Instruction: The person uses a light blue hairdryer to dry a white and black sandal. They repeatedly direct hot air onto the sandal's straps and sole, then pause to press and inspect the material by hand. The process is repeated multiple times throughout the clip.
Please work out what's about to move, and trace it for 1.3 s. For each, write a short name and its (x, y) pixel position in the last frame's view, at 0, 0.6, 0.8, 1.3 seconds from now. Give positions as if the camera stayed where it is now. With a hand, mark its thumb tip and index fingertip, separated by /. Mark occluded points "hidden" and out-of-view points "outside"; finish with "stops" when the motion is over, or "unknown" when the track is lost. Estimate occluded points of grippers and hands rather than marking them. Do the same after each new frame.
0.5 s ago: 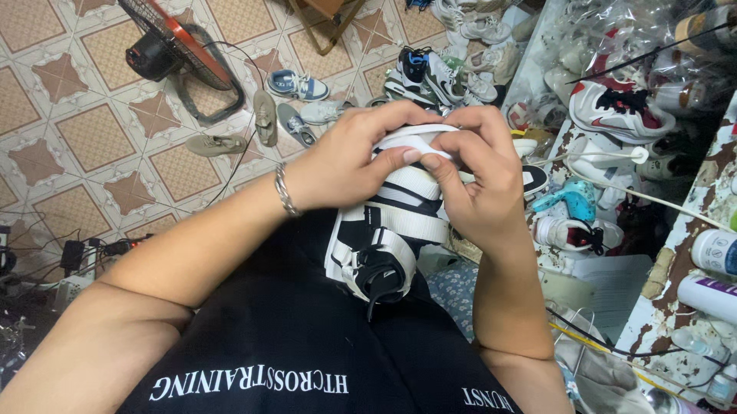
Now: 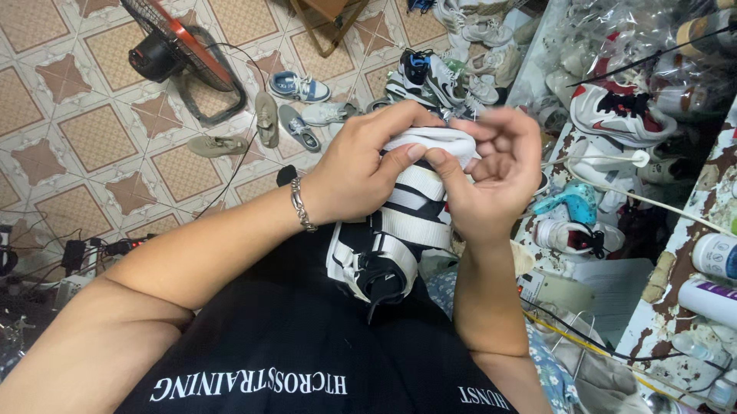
white and black sandal: (397, 219) (401, 214) (406, 215) (425, 224)
left hand: (424, 144)/(435, 128) (437, 148)/(448, 123) (445, 144)/(458, 125) (477, 161)/(489, 145)
right hand: (435, 150)/(486, 118) (443, 135)/(468, 98) (452, 133)/(476, 99) (488, 163)/(492, 148)

